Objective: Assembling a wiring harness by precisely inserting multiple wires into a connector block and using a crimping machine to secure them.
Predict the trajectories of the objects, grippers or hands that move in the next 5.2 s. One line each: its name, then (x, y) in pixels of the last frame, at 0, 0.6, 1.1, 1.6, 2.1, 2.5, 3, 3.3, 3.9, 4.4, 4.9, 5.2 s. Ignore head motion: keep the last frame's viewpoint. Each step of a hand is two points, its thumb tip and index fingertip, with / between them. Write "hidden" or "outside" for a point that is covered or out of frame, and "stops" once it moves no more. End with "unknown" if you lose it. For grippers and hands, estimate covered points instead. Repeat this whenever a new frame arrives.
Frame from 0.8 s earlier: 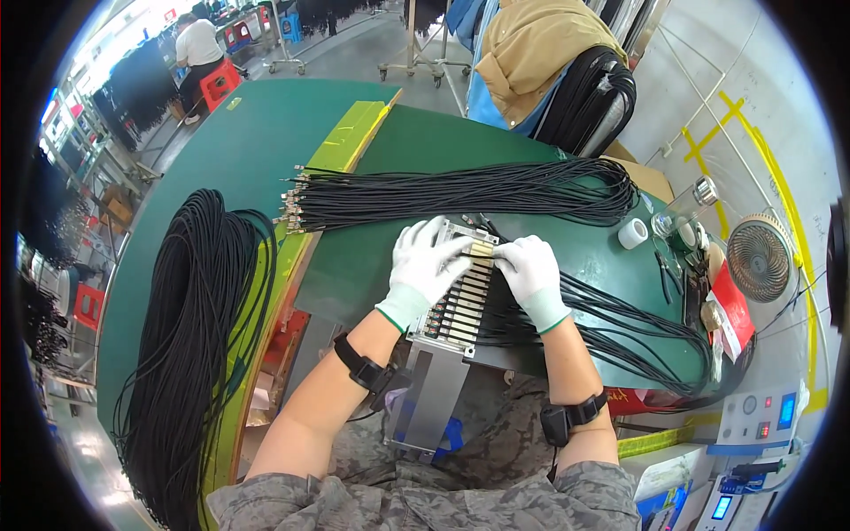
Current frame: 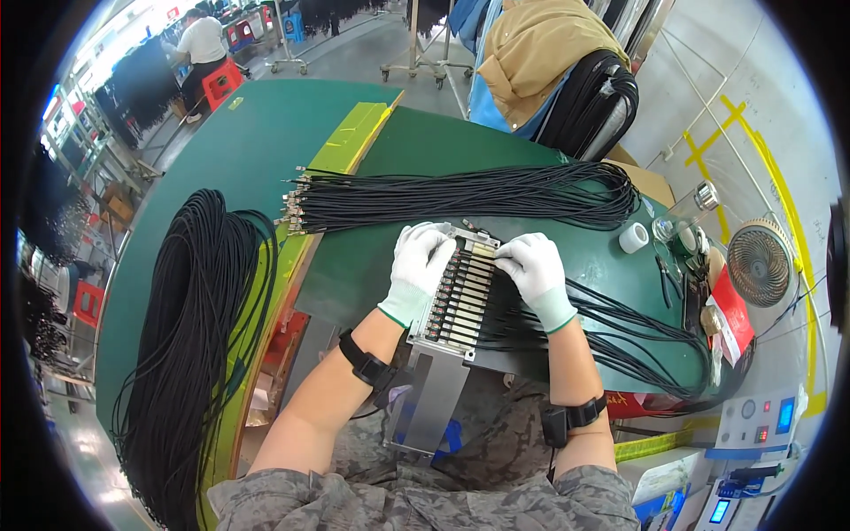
hinged metal fixture lid: (429, 401) (429, 401) (429, 401) (429, 401) (429, 401) (429, 401) (429, 401) (429, 401) (429, 401) (429, 401) (427, 398) (449, 356)
black cable with metal connector: (497, 258) (498, 253) (493, 240) (491, 237) (510, 243) (501, 241) (475, 256) (485, 252) (502, 252) hidden hidden hidden
left hand: (452, 249)/(448, 248) (441, 239)/(440, 235) (440, 239)/(441, 235) (472, 271)/(473, 248) (477, 263)/(475, 239) (456, 241)/(452, 216) (468, 252)/(458, 250) (443, 236)/(433, 240) (438, 233)/(435, 227) (439, 232)/(436, 226) (386, 284)/(389, 278) (380, 291)/(383, 287)
right hand: (496, 261)/(500, 253) (503, 260)/(500, 254) (500, 249)/(499, 243) (502, 253)/(502, 243) (521, 253)/(517, 245) (509, 253)/(508, 240) (484, 263)/(484, 251) (494, 259)/(491, 249) (510, 254)/(506, 247) (505, 260)/(491, 249) (454, 406)/(425, 392) (467, 370)/(455, 339)

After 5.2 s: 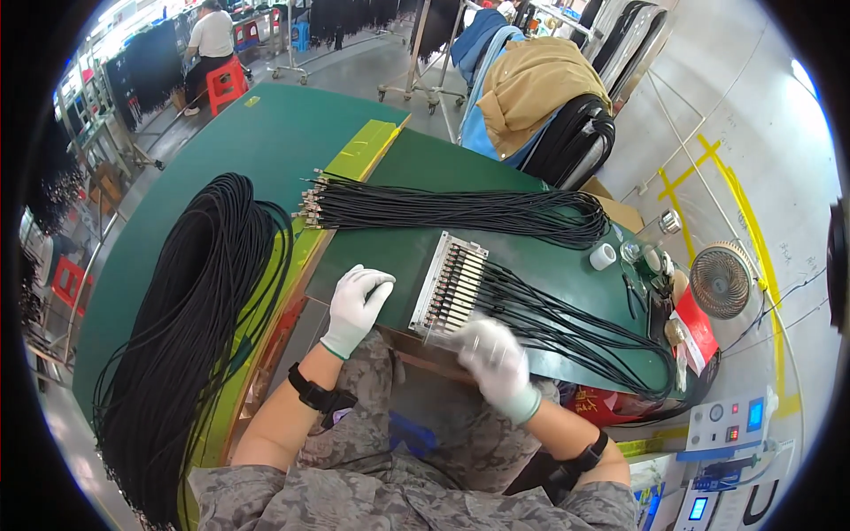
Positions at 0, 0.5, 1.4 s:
hinged metal fixture lid: (449, 342) (456, 282) (467, 282)
left hand: (387, 286)/(389, 283) (390, 289)/(389, 289) (411, 284)/(406, 283)
right hand: (462, 358)/(452, 330) (433, 319)/(452, 278) (445, 290)/(464, 253)

